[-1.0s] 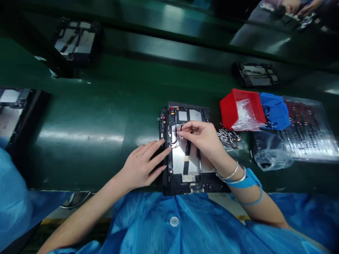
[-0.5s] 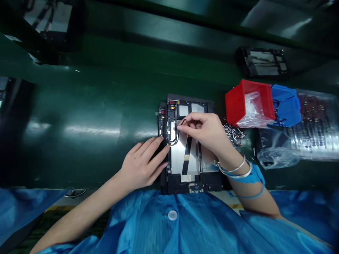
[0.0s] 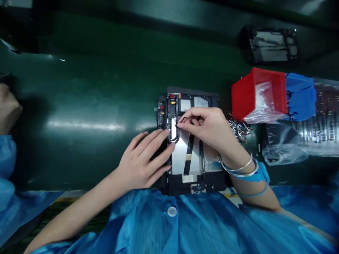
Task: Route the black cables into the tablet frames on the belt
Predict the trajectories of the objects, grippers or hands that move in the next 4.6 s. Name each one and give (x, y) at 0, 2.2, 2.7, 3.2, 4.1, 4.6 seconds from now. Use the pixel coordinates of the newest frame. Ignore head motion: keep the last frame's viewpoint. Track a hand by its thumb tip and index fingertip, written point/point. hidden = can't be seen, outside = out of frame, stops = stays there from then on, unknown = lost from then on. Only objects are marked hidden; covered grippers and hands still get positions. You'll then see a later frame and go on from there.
black tablet frame with silver panels: (193, 144) (165, 15) outside stops
thin black cable: hidden (197, 137) (193, 134) (208, 135) (216, 124) (214, 122)
left hand: (168, 162)/(172, 145) (140, 18)/(152, 5) (194, 94)/(201, 88) (209, 122)/(210, 130) (209, 129)/(218, 128) (212, 128)/(212, 130)
right hand: (176, 124)/(179, 125) (208, 140)/(202, 142) (203, 139)/(200, 146) (219, 136)/(214, 143) (221, 126)/(217, 126) (222, 128)/(218, 129)

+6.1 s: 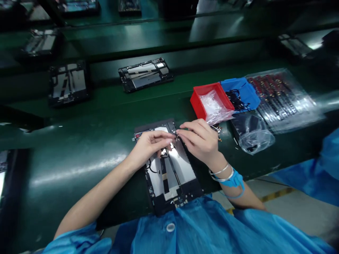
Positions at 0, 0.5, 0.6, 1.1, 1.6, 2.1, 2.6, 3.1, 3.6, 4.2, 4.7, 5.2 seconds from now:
black tablet frame with silver panels: (146, 74) (143, 73) (144, 72) (162, 78) (158, 147) (169, 168) stops
thin black cable: (176, 133) (202, 128) (204, 125) (203, 130) (219, 130) (151, 162) (148, 169) (145, 169) (146, 165) (144, 160) (145, 158) (147, 166)
left hand: (174, 140)/(174, 138) (131, 87)/(122, 80) (131, 85)/(122, 79) (146, 78)/(145, 80) (149, 189)/(147, 164) (136, 191)/(137, 188) (143, 199)/(145, 183) (146, 200)/(147, 183) (151, 202)/(150, 178) (153, 202)/(154, 176) (153, 198)/(154, 173) (137, 193)/(134, 173)
right hand: (181, 133)/(175, 136) (205, 125)/(200, 126) (206, 125)/(202, 127) (208, 122)/(205, 124) (216, 130)/(225, 127) (151, 170)/(146, 160) (151, 172)/(143, 164) (147, 162)/(148, 162) (146, 155)/(147, 152) (144, 153)/(148, 154) (146, 153)/(147, 153) (190, 158)/(193, 148)

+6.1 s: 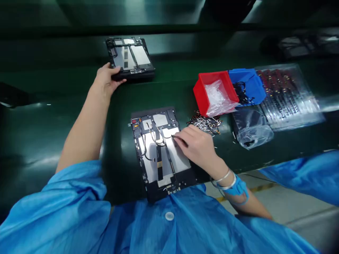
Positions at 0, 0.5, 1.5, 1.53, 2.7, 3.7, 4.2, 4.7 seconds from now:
black tablet frame with silver panels: (134, 107) (100, 56) stops
thin black cable: (119, 95) (101, 52) hidden hidden hidden hidden hidden hidden
thin black cable: (168, 136) (164, 133) (169, 128) (170, 128) (172, 133) (155, 114) (145, 108) (155, 125)
right hand: (178, 136)/(177, 141) (173, 131)/(173, 138) (174, 130)/(169, 131) (174, 131)/(168, 131) (175, 135)/(172, 135) (204, 108)/(197, 106) (188, 116)/(183, 114) (161, 125)/(154, 128)

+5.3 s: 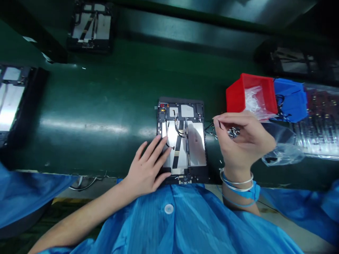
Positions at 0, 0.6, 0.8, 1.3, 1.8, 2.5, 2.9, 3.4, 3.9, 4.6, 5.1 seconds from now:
thin black cable: (213, 126) (167, 137) (167, 137) (168, 135) (168, 133) (167, 128) (167, 125) (167, 123) (169, 120) hidden hidden
thin black cable: hidden hidden hidden hidden hidden hidden hidden hidden hidden (178, 144) (209, 121)
left hand: (169, 170)/(172, 148) (148, 160)/(155, 148) (155, 161)/(159, 146) (157, 157)/(159, 145) (163, 160)/(165, 143) (164, 161)/(168, 143) (166, 158)/(169, 142) (168, 157)/(171, 140) (169, 148)/(172, 132) (171, 142)/(177, 138) (213, 121)/(207, 130)
right hand: (216, 122)/(215, 123) (167, 132)/(169, 131) (168, 131)/(169, 130) (170, 130)/(171, 131) (169, 129)/(170, 130) (169, 128)/(168, 129) (174, 122)/(171, 117) (170, 121)/(168, 120) (175, 119)/(173, 120) (184, 147)/(184, 148) (216, 120)/(207, 124)

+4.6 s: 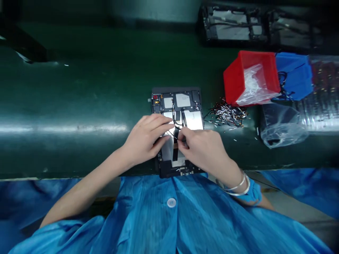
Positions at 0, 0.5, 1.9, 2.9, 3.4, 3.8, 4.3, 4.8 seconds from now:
black tablet frame with silver panels: (233, 25) (233, 25) (233, 25) (195, 15) (187, 23) (172, 133) (182, 133) (182, 133)
thin black cable: (176, 135) (207, 106) (209, 87) (247, 89) (254, 91) (272, 88) (164, 127) (161, 123)
left hand: (168, 134)/(174, 130) (209, 106)/(204, 117) (202, 101)/(206, 105) outside (171, 22)/(160, 29) (172, 185)/(168, 179) (148, 177)/(159, 170) (153, 152)/(155, 137)
right hand: (183, 138)/(183, 139) (213, 105)/(204, 111) (250, 84)/(239, 79) (252, 86)/(238, 92) (258, 83)/(252, 87) (251, 91)/(262, 87) (159, 120)/(168, 118) (161, 116)/(165, 116)

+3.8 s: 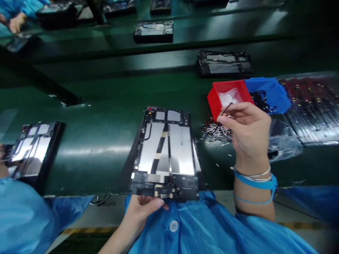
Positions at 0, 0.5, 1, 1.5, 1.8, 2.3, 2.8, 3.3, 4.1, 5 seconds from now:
black tablet frame with silver panels: (166, 152) (176, 151) (176, 151) (176, 151) (176, 151) (176, 151) (176, 151) (176, 151) (124, 77) (107, 70)
thin black cable: (222, 115) (153, 147) (153, 144) (155, 141) (155, 141) (155, 138) (153, 132) (155, 140) (111, 71) hidden
thin black cable: hidden hidden hidden hidden hidden hidden hidden hidden (171, 141) (175, 130)
left hand: (163, 200)/(162, 196) (141, 191)/(149, 184) (148, 169)/(149, 155) (153, 169)/(155, 151) (154, 170)/(157, 151) (153, 170)/(157, 151) (157, 164)/(160, 147) (149, 158)/(148, 140) (112, 81)/(116, 84) (172, 130)/(169, 139)
right hand: (213, 116)/(221, 113) (150, 142)/(158, 139) (153, 138)/(156, 138) (154, 136)/(158, 136) (156, 136)/(158, 137) (157, 136)/(157, 137) (162, 129)/(159, 125) (195, 145)/(197, 136) (177, 134)/(176, 138) (186, 129)/(181, 133)

